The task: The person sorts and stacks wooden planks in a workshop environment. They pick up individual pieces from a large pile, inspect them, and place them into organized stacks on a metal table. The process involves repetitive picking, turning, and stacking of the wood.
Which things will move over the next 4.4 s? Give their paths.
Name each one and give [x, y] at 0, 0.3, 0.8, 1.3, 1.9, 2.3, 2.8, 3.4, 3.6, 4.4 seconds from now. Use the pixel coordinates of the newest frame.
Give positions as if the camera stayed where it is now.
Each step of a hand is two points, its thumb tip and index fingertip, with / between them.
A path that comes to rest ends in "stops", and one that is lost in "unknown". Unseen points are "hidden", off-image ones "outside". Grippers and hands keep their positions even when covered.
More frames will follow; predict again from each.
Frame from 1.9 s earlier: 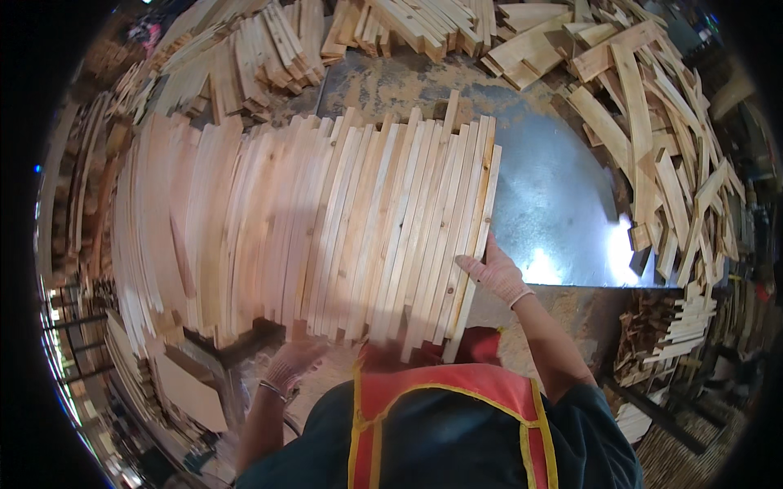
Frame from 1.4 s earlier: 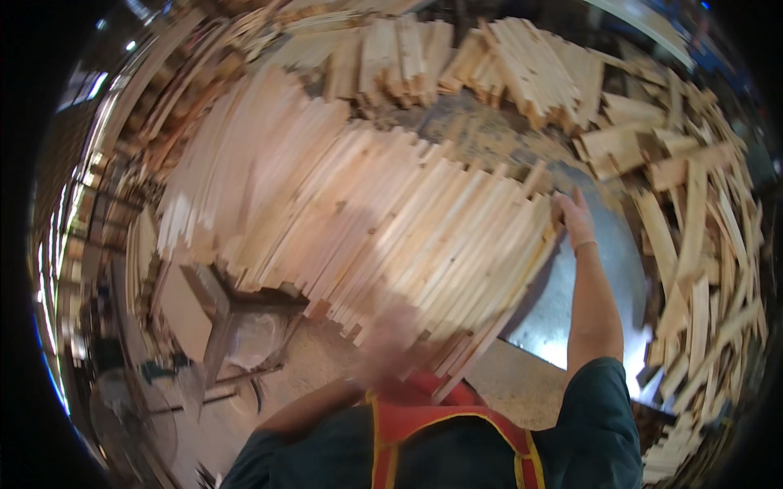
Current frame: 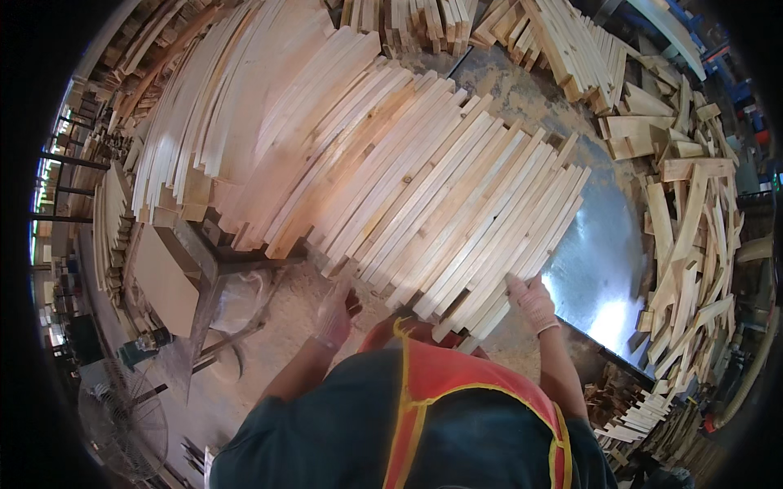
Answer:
wide tan wooden plank: hidden hidden [420, 184] [419, 173] [465, 176] [463, 187] [502, 186] [564, 260] [549, 258] hidden
knotty yellowish wooden plank: hidden hidden hidden hidden [397, 178] [406, 183] [412, 172] [452, 172] [445, 194] [582, 246]
left hand: [344, 278]/[350, 278] [347, 245]/[356, 247] [340, 253]/[352, 254] [330, 229]/[358, 229] [348, 238]/[365, 243] [361, 233]/[381, 241] [406, 224]/[410, 207] [413, 259]/[394, 200] [420, 237]/[424, 225] [357, 261]/[345, 239]
right hand: [508, 280]/[526, 270] [538, 265]/[541, 255] [524, 262]/[554, 247] [517, 233]/[558, 211] [444, 165]/[438, 164] [458, 178]/[452, 177] [508, 180]/[480, 171] [543, 293]/[546, 279] [549, 276]/[563, 266] [565, 289]/[573, 276]

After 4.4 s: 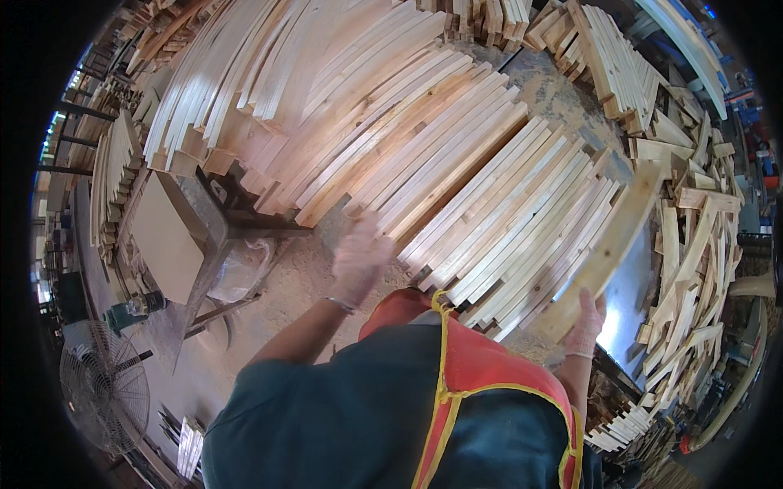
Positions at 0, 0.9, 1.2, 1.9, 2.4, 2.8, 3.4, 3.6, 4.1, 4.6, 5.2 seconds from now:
bundle of wooden planks: [514, 226] [514, 226] [514, 226] [514, 226] [533, 216] [551, 221] [576, 224] [578, 226] [709, 175] [673, 242] outside
knotty yellowish wooden plank: [606, 251] [582, 254] hidden hidden hidden hidden hidden hidden hidden hidden hidden
pale wooden plank: [459, 174] [455, 152] [470, 159] [572, 259] hidden hidden hidden hidden hidden hidden hidden
left hand: [389, 242]/[376, 217] [400, 252]/[395, 232] [394, 258]/[393, 223] [379, 156]/[380, 142] [363, 245]/[332, 221] [418, 271]/[417, 283] [516, 207]/[489, 195] [521, 208]/[501, 185] [549, 117]/[553, 107] [554, 206]/[545, 182] [540, 405]/[560, 368]
right hand: [587, 289]/[592, 278] [510, 200]/[510, 189] [448, 160]/[456, 152] [576, 282]/[602, 268] [546, 269]/[554, 266] [569, 247]/[577, 236] [586, 229]/[585, 229] [589, 236]/[585, 234] [692, 236]/[697, 225] [616, 273]/[649, 254] outside/[511, 479]

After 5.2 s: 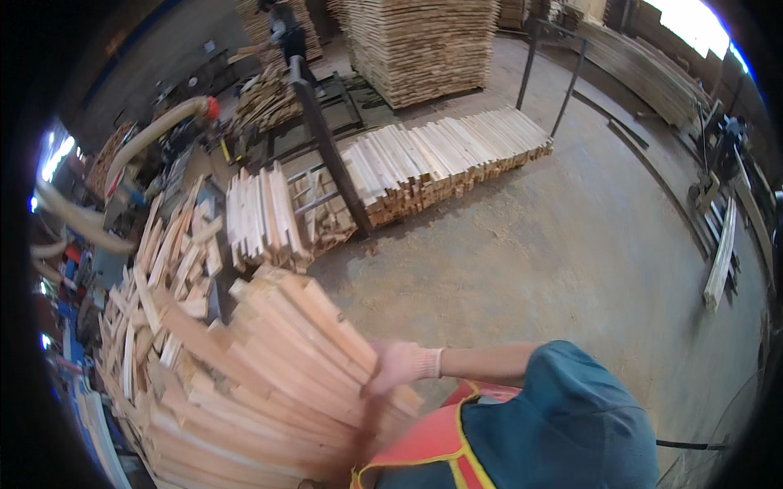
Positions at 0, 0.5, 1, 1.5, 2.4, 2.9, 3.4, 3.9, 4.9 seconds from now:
bundle of wooden planks: [269, 385] [444, 126] [489, 69] [504, 94] hidden hidden hidden hidden hidden
left hand: [303, 484]/outside [398, 234]/[369, 227] [480, 107]/[457, 100] [502, 111]/[482, 117] [513, 210]/[507, 225] [453, 251]/[447, 266] [370, 296]/[371, 307] [360, 418]/[362, 423] [238, 458]/[240, 464]
right hand: [367, 398]/[359, 365] [483, 206]/[483, 196] [535, 119]/[533, 121] [539, 112]/[542, 117] [486, 160]/[484, 162] [393, 185]/[390, 184] [321, 226]/[324, 237] [293, 298]/[296, 303] [184, 393]/[167, 391]

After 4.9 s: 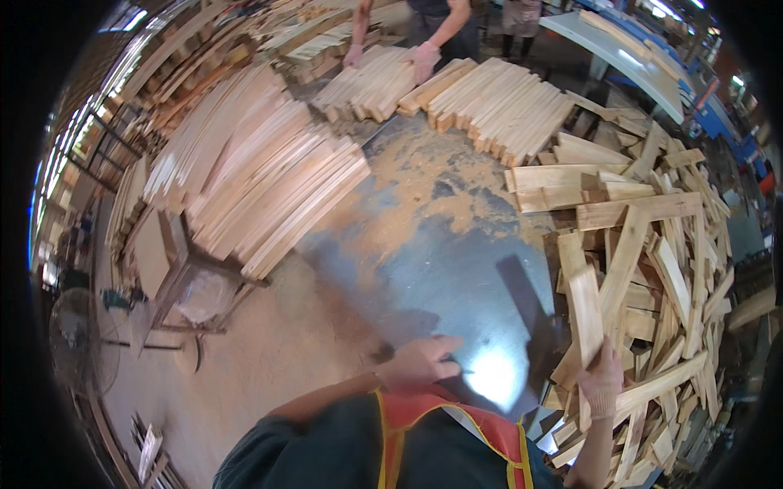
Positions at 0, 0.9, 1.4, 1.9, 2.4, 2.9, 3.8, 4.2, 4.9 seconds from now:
pair of pale wooden planks: [585, 306] [637, 399] [620, 415] [453, 264] [373, 211] [322, 219] [322, 219] hidden hidden
long tan wooden plank: [621, 269] [621, 269] [621, 269] [621, 269] [621, 269] [523, 245] [385, 221] [348, 208] hidden
reddish knotty wooden plank: [639, 210] [639, 210] [639, 210] [639, 210] [639, 210] [639, 210] [528, 248] [535, 282] outside
left hand: [452, 367]/[458, 340] [333, 230]/[332, 199] [435, 312]/[455, 281] [415, 275]/[421, 286] [335, 248]/[334, 229] [420, 270]/[416, 236] [361, 252]/[363, 227] [338, 244]/[340, 208] [564, 319]/[554, 294]
right hand: [575, 367]/[606, 337] [613, 404]/[628, 422] [620, 410]/[639, 410] [440, 272]/[455, 271] [505, 264]/[532, 257] [513, 274]/[537, 263] [468, 306]/[490, 294] [498, 386]/[518, 367] outside

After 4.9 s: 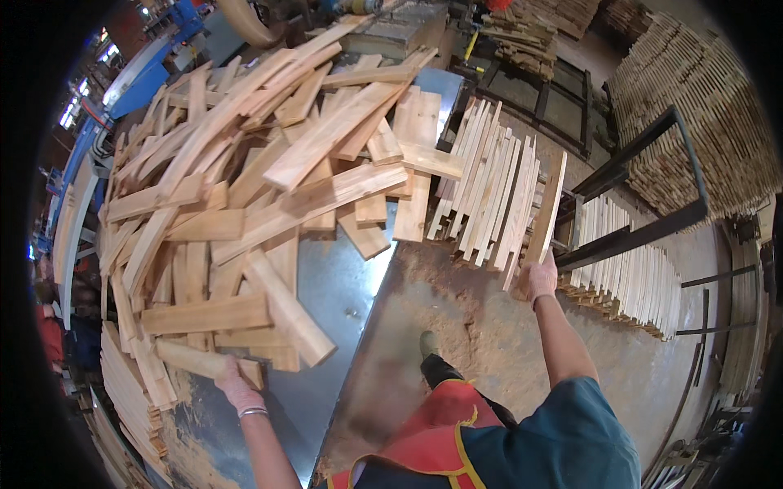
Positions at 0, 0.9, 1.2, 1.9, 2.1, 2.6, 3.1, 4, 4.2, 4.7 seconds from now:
light tan wooden plank: [208, 363] [248, 472] outside outside outside outside outside hidden hidden hidden
cream wooden plank: hidden hidden hidden [211, 280] [229, 322] [240, 339] [266, 485] outside outside hidden
pinkish tan wooden plank: hidden hidden hidden [196, 364] [196, 364] [196, 364] [196, 364] [196, 364] [236, 444] outside
long golden wooden plank: hidden hidden hidden [123, 313] [123, 313] [123, 313] [123, 313] [234, 473] outside [252, 469]
left hand: [228, 359]/[220, 364] [291, 475]/[286, 472] outside outside [277, 479]/[256, 468] outside [290, 483]/[261, 473] outside outside outside
right hand: [527, 267]/[541, 246] [437, 275]/[432, 261] [319, 405]/[310, 380] [175, 283]/[185, 261] [157, 297]/[167, 303] [253, 352]/[229, 338] [207, 357]/[183, 325] [280, 450]/[259, 419] [300, 468]/[276, 443] [328, 459]/[313, 419]

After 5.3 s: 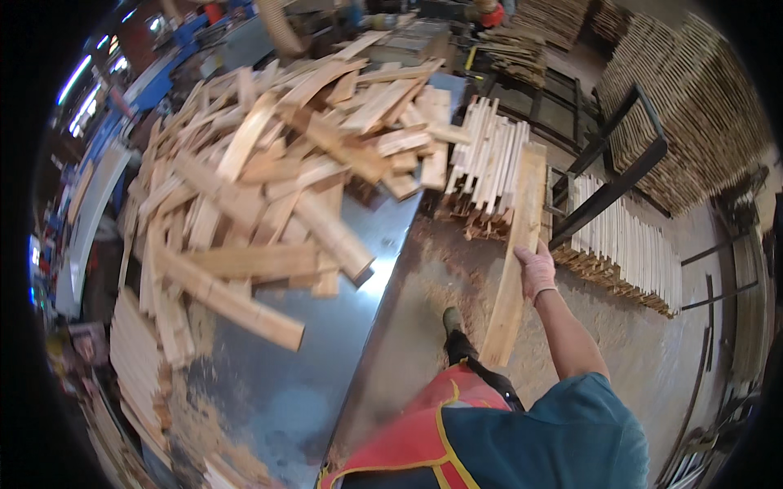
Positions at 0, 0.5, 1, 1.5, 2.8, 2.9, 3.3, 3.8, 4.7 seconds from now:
long golden wooden plank: [519, 251] [545, 203] [524, 206] hidden hidden hidden hidden hidden hidden
long pale wooden plank: [230, 300] [206, 297] [238, 317] [252, 467] outside stops
wooden plank with dark knot: [110, 238] [110, 238] [110, 238] [110, 238] [231, 196] [226, 192] [233, 362] [263, 393] [254, 273]
bright cream wooden plank: [230, 171] [230, 171] [230, 171] [230, 171] [230, 171] [230, 171] [256, 343] [267, 419] [265, 480]
left hand: [279, 481]/[251, 476] [265, 331]/[244, 347] [287, 350]/[291, 336] outside [311, 402]/[285, 391] [304, 400]/[278, 389] [281, 438]/[276, 423] [299, 470]/[299, 461] outside
right hand: [517, 247]/[524, 233] [544, 209]/[547, 210] [534, 186]/[533, 186] unknown

